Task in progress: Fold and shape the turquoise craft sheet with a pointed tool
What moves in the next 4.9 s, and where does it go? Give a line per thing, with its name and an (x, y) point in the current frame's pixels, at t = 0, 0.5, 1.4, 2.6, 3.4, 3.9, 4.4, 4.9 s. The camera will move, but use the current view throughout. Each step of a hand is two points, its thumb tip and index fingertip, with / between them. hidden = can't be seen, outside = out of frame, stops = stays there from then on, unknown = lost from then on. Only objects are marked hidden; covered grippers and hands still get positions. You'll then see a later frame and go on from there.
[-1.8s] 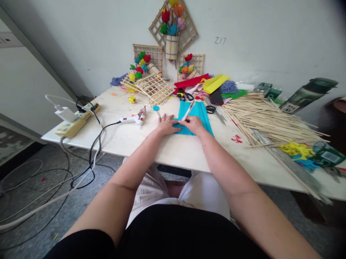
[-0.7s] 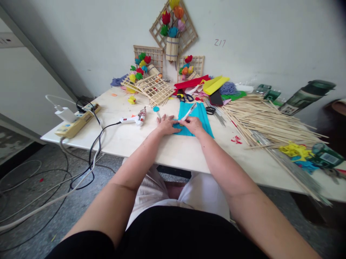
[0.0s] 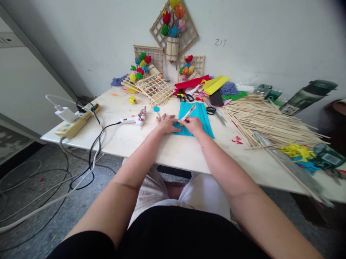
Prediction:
white pen: (188, 114) (193, 111) (198, 111) (200, 117) (196, 120) (195, 120) (193, 122) (193, 122)
small yellow disc: hidden (182, 124) (182, 123) (190, 121) (188, 125) stops
left hand: (181, 131)/(179, 121) (182, 131)/(181, 122) (183, 125)/(178, 123) (189, 127)/(185, 120) (189, 129)/(185, 120) (190, 130)/(186, 121) stops
right hand: (179, 120)/(181, 122) (182, 117)/(183, 119) (191, 113)/(190, 115) (193, 119)/(191, 115) (191, 123)/(189, 119) stops

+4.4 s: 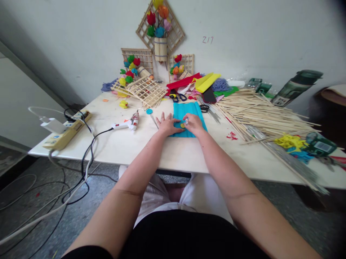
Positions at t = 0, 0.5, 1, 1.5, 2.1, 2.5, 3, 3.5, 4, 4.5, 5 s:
white pen: (187, 122) (187, 122) (187, 122) (189, 121) (189, 121) (190, 122) (194, 109) (194, 110) (192, 111) stops
right hand: (184, 123)/(183, 120) (184, 123)/(182, 120) (185, 123)/(183, 120) (187, 123)/(183, 120) (186, 125)/(181, 120) (186, 124)/(181, 120) (184, 115)/(185, 120) (184, 119)/(184, 120) stops

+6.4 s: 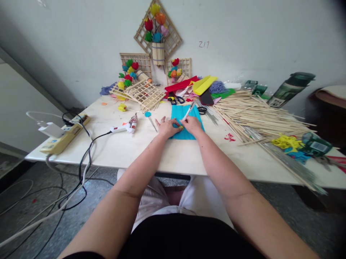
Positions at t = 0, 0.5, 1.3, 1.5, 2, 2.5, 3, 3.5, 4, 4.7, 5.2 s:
white pen: (188, 112) (188, 112) (188, 113) (188, 112) (187, 114) (188, 114) (188, 114) (188, 114) (191, 109) (195, 118) (193, 119)

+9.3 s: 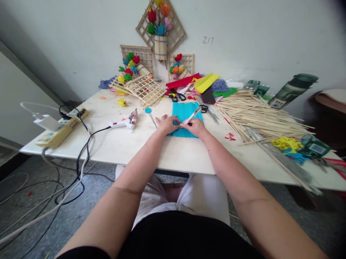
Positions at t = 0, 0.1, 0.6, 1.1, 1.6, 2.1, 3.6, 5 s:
white pen: (191, 117) (191, 116) (191, 116) (193, 115) (190, 116) (189, 117) (191, 115) (197, 114)
right hand: (181, 125)/(182, 124) (181, 125)/(182, 124) (182, 124)/(182, 124) (180, 121)/(181, 122) (179, 124)/(180, 123) (179, 124)/(180, 123) (179, 122)/(180, 122) (184, 116)/(183, 118)

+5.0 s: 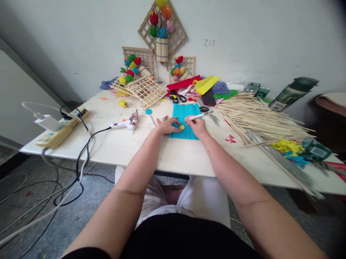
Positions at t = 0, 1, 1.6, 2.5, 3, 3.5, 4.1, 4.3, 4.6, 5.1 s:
white pen: (198, 116) (201, 121) (202, 121) (193, 126) (194, 125) (194, 124) (193, 125) (193, 125) (194, 125) (197, 122)
small yellow disc: (182, 127) (184, 121) (189, 122) (188, 126) stops
left hand: (182, 131)/(180, 126) (184, 123)/(181, 123) (188, 127)/(187, 120) (187, 131)/(185, 123) (187, 131)/(185, 127) stops
right hand: (185, 118)/(184, 119) (189, 119)/(188, 117) (190, 120)/(191, 118) (190, 125)/(188, 122) stops

